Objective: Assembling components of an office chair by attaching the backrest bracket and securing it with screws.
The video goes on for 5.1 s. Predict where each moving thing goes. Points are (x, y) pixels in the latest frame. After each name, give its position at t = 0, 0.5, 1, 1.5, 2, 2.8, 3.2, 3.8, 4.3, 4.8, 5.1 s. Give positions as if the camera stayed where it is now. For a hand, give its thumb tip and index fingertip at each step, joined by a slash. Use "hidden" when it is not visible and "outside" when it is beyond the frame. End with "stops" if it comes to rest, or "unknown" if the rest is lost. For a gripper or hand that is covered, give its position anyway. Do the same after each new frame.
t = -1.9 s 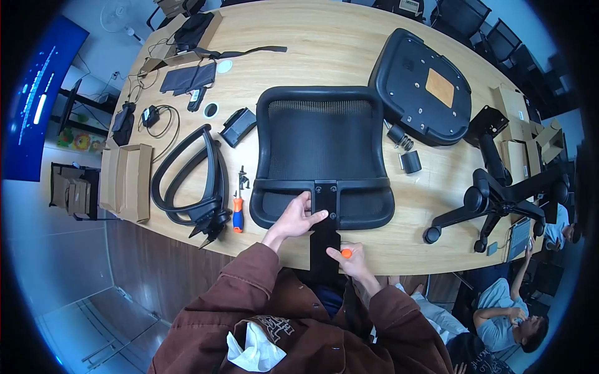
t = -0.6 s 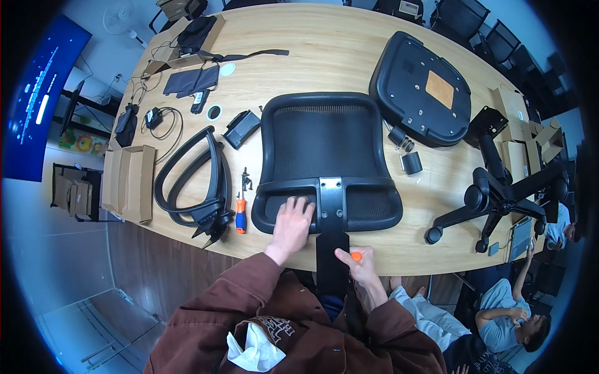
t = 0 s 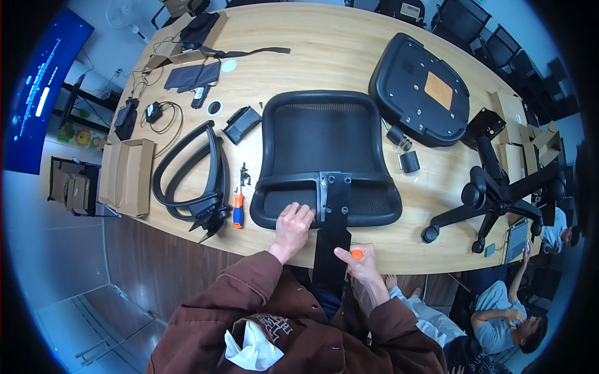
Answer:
orange and blue screwdriver: (356, 257) (352, 256) (350, 260) (352, 264) (355, 262) (353, 264) (354, 265) (374, 266) (359, 232) (348, 224) (354, 228)
left hand: (307, 221)/(313, 214) (306, 225)/(311, 215) (299, 228)/(310, 215) (303, 233)/(313, 214) (325, 190)/(320, 206) (328, 194)/(325, 207) (328, 194)/(317, 210) (328, 194)/(323, 209) stops
right hand: (336, 249)/(354, 266) (334, 244)/(352, 257) (333, 244)/(349, 257) (333, 248)/(353, 263) (335, 249)/(353, 263) (334, 251)/(352, 263) (333, 251)/(348, 264) (367, 247)/(361, 242) (343, 222)/(348, 219) (334, 221)/(345, 221) (337, 224)/(346, 218)

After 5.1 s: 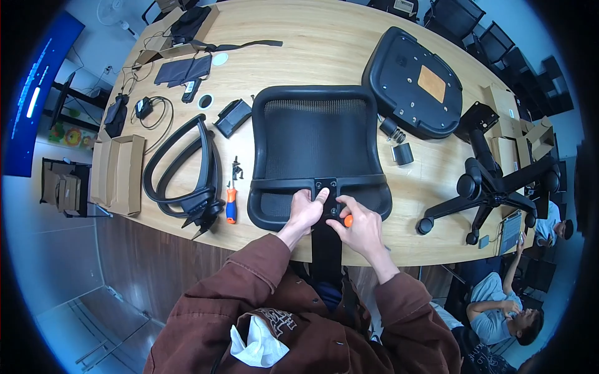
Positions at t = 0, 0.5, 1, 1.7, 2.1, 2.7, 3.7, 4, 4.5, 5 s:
right hand: (333, 218)/(342, 211) (335, 214)/(340, 211) (332, 216)/(343, 218) (332, 213)/(342, 216) (332, 215)/(338, 208) (335, 211)/(340, 209) (331, 211)/(340, 210) (329, 215)/(343, 216) (333, 211)/(341, 206) (331, 204)/(341, 202)

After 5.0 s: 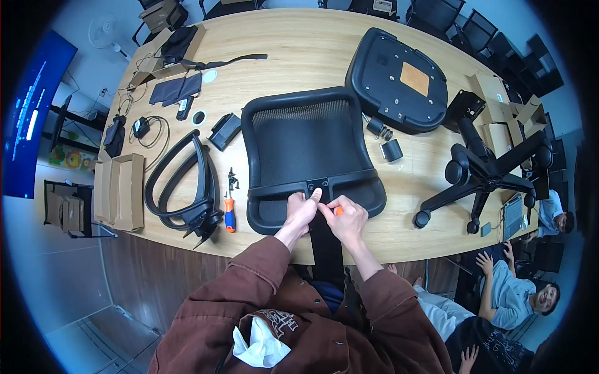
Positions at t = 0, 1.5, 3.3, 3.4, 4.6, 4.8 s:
orange and blue screwdriver: (339, 212) (354, 211) (346, 218) (345, 217) (341, 222) (345, 212)
right hand: (322, 205)/(332, 203) (354, 198)/(362, 201) (342, 230)/(354, 207) (340, 228)/(352, 207) (342, 230)/(350, 211) (332, 223)/(346, 204)

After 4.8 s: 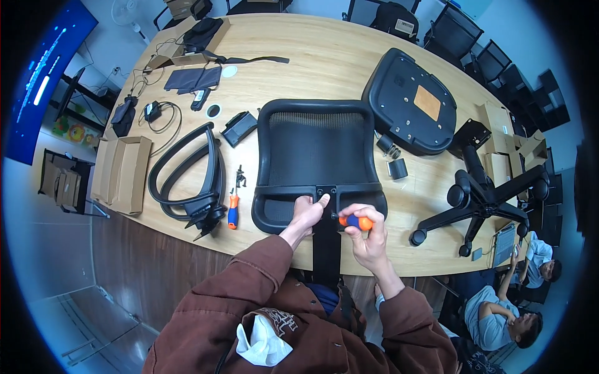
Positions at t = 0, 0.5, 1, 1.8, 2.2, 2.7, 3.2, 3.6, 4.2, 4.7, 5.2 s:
right hand: (339, 231)/(355, 214) (337, 231)/(354, 216) (342, 234)/(357, 212) (344, 229)/(363, 209) (344, 233)/(355, 213) (340, 223)/(364, 209) (344, 226)/(355, 212) (334, 228)/(358, 207) (339, 226)/(349, 208) (339, 221)/(369, 218) (349, 232)/(353, 214)

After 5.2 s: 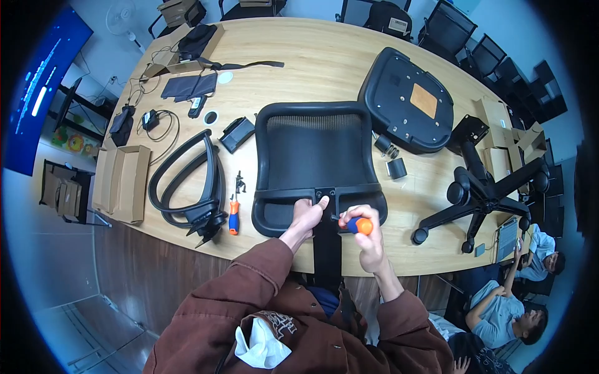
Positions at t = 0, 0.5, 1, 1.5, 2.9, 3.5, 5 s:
orange and blue screwdriver: (354, 224) (346, 227) (346, 231) (373, 229) (387, 238) (354, 259) (348, 251)
small black screw: hidden hidden hidden hidden (266, 213) (322, 230) (323, 227)
left hand: (326, 197)/(326, 204) (323, 199)/(321, 208) (326, 201)/(325, 208) (326, 200)/(323, 210) (259, 202)/(260, 202) (315, 230)/(322, 231) (316, 226)/(323, 226)
right hand: (350, 235)/(353, 216) (321, 225)/(332, 233) (338, 209)/(337, 224) (356, 215)/(362, 228) (375, 244)/(389, 227) (343, 281)/(361, 258) (340, 268)/(355, 249)

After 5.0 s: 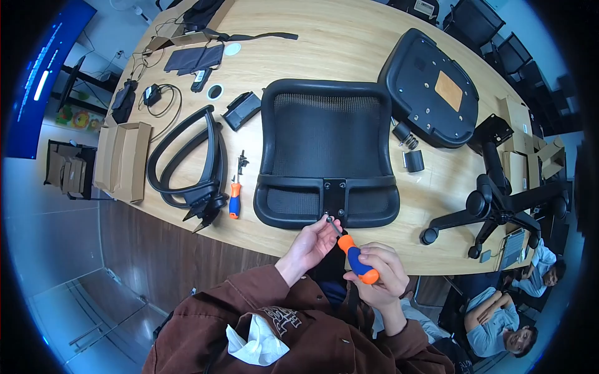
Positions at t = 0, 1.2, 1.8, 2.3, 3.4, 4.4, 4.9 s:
orange and blue screwdriver: (354, 256) (342, 241) (342, 230) (347, 228) (330, 224) (329, 242) (330, 245)
left hand: (323, 216)/(331, 217) (320, 217)/(326, 226) (327, 218)/(327, 206) (327, 217)/(330, 210) (325, 220)/(328, 208) (325, 240)/(325, 224) (329, 258)/(319, 241)
right hand: (343, 273)/(362, 256) (336, 256)/(342, 239) (338, 242)/(348, 221) (339, 242)/(351, 218) (322, 242)/(340, 208) (317, 252)/(338, 230) (327, 263)/(335, 252)

